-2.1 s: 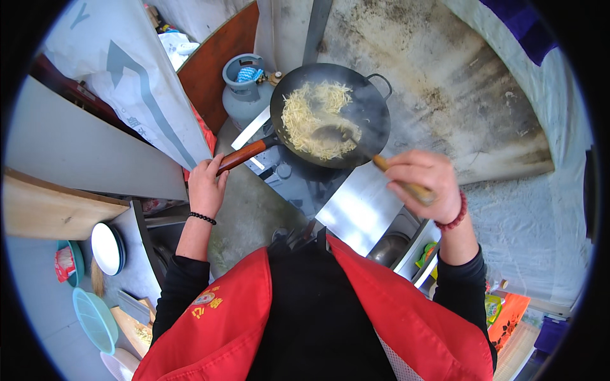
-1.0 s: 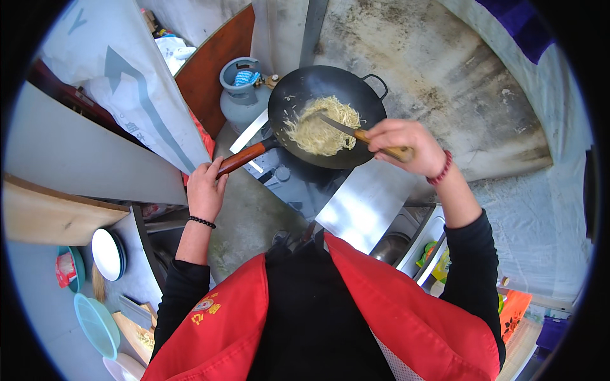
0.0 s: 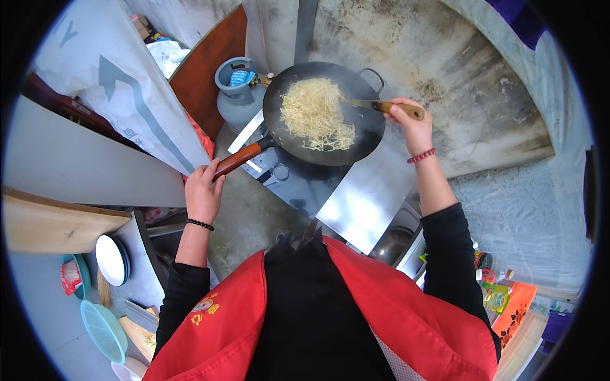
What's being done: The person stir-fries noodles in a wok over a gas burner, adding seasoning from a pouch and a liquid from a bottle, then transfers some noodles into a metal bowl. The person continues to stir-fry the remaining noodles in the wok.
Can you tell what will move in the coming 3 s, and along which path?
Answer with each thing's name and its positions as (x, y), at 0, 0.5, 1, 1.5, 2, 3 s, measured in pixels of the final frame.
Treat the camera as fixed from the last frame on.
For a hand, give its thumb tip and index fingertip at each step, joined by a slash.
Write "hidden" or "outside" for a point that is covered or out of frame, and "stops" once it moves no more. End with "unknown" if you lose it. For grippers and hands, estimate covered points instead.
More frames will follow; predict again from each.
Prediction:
metal spatula with wooden handle: (370, 105) (355, 135) (376, 101) (347, 76) (349, 125) (372, 165)
pale yellow noodles: (315, 113) (313, 114) (314, 110) (314, 114) (320, 124) (336, 121)
right hand: (391, 109)/(391, 104) (378, 158)/(373, 151) (399, 90)/(401, 88) (373, 85)/(373, 78) (371, 159)/(368, 151) (393, 188)/(393, 182)

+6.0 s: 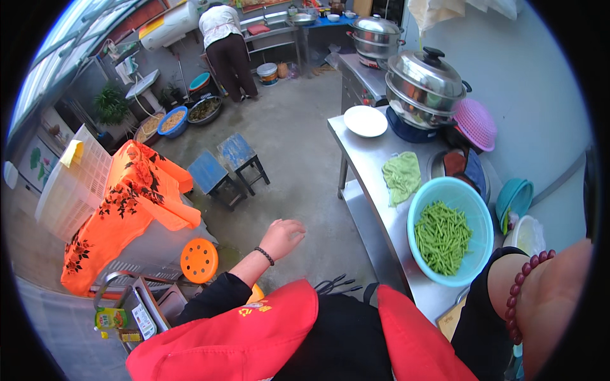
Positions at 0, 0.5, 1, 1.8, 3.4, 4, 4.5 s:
left hand: (301, 238)/(302, 233) (251, 226)/(249, 224) (221, 208)/(220, 211) (231, 130)/(232, 133) (364, 22)/(367, 22) (391, 22)/(390, 25) (402, 14)/(400, 13)

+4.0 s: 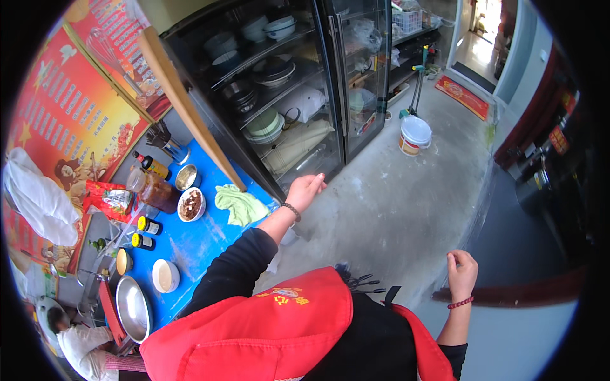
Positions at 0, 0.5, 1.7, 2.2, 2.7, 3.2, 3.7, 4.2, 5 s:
small stainless steel bowl: (239, 92) (239, 92) (239, 92) (239, 92) (236, 105) (261, 91) (387, 127) (366, 160) (268, 296)
glass cabinet door: (267, 100) (267, 100) (299, 74) (230, 200) (248, 219) (241, 206) (247, 173) (320, 53) (281, 141)
left hand: (323, 178)/(320, 189) (336, 71)/(327, 66) (392, 102)/(384, 108) (386, 202)/(375, 200) (401, 201)/(363, 248) (392, 202)/(353, 251) (401, 182)/(359, 209) (403, 132)/(381, 122) (290, 306)/(282, 305)
right hand: (452, 255)/(452, 254) (450, 148)/(451, 147) (361, 82)/(360, 83) (281, 103)/(278, 104) (245, 106)/(244, 106) (271, 95)/(270, 96) (371, 122)/(371, 123) (395, 155)/(396, 157) (298, 273)/(298, 279)

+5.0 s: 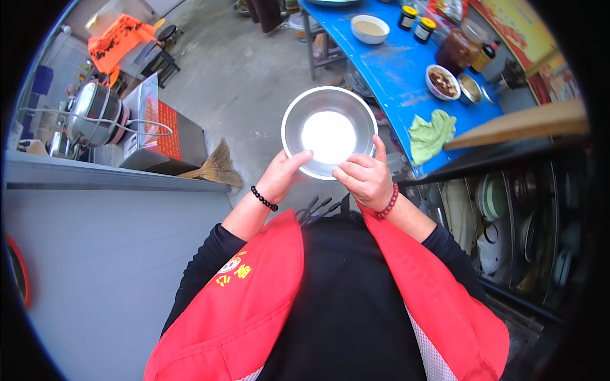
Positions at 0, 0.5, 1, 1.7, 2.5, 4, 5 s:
small stainless steel bowl: (329, 132) (253, 55) (188, 86) (136, 61) (93, 84) (55, 142) (47, 167)
pale yellow noodles: hidden hidden hidden hidden hidden (44, 138) (45, 150)
left hand: (309, 151)/(313, 141) (245, 85)/(252, 85) (188, 106)/(191, 107) (144, 72)/(145, 75) (99, 91)/(101, 94) (58, 148)/(62, 147) (50, 173)/(52, 173)
right hand: (343, 174)/(337, 172) (303, 64)/(304, 62) (241, 36)/(242, 35) (196, 23)/(197, 22) (133, 51)/(135, 51) (70, 115)/(70, 115) (58, 139)/(55, 141)

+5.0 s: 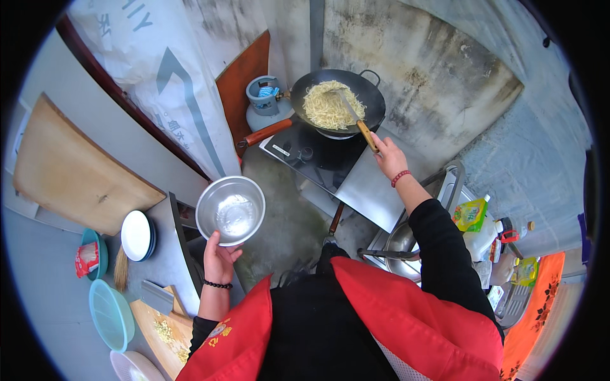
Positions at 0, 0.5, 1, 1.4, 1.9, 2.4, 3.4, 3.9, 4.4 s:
metal spatula with wooden handle: (356, 116) (353, 77) (346, 60) (335, 54) (370, 68) (361, 78) (336, 70) (328, 70) (338, 68)
small stainless steel bowl: (231, 211) (210, 180) (205, 158) (212, 149) (214, 146) (212, 149) (218, 144) (220, 142) (217, 146)
pale yellow noodles: (332, 106) (334, 89) (331, 94) (324, 72) (327, 85) (328, 97) (329, 91) (329, 93) (331, 103)
left hand: (214, 232)/(225, 226) (203, 205)/(210, 197) (198, 179)/(204, 173) (202, 168)/(209, 164) (202, 166)/(209, 161) (200, 169)/(208, 164) (203, 164)/(210, 158) (205, 162)/(213, 157) (202, 168)/(209, 162)
right hand: (376, 156)/(371, 135) (352, 110)/(354, 99) (361, 60)/(361, 58) (377, 106)/(372, 96) (394, 78)/(397, 77) (385, 82)/(385, 82) (357, 121)/(354, 112) (355, 118)/(354, 108) (355, 93)/(355, 84)

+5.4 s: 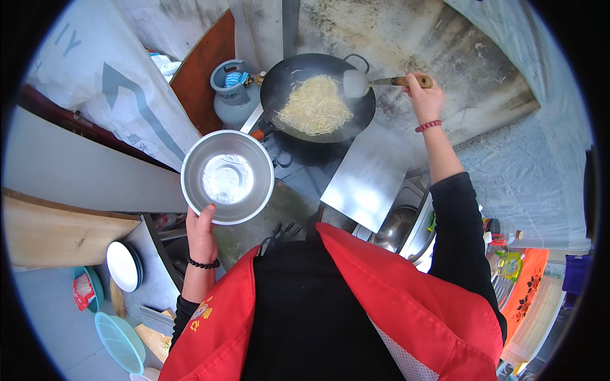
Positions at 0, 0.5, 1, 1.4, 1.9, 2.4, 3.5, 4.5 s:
metal spatula with wooden handle: (388, 82) (379, 101) (380, 103) (377, 104) (388, 104) (389, 98) (358, 92) (372, 110)
small stainless steel bowl: (227, 177) (255, 182) (260, 179) (257, 178) (273, 153) (297, 106) (255, 146) (280, 109)
pale yellow noodles: (315, 106) (314, 106) (315, 106) (314, 106) (316, 104) (312, 92) (315, 107) (319, 113)
left hand: (209, 207)/(206, 190) (230, 200)/(229, 187) (233, 192)/(228, 173) (232, 195)/(228, 159) (249, 169)/(248, 156) (281, 122)/(276, 117) (235, 169)/(233, 161) (266, 129)/(260, 122)
right hand: (409, 73)/(408, 76) (410, 95)/(409, 98) (412, 99)/(411, 100) (409, 100)/(408, 103) (425, 109)/(420, 111) (454, 116)/(447, 109) (390, 89)/(389, 90) (427, 152)/(429, 139)

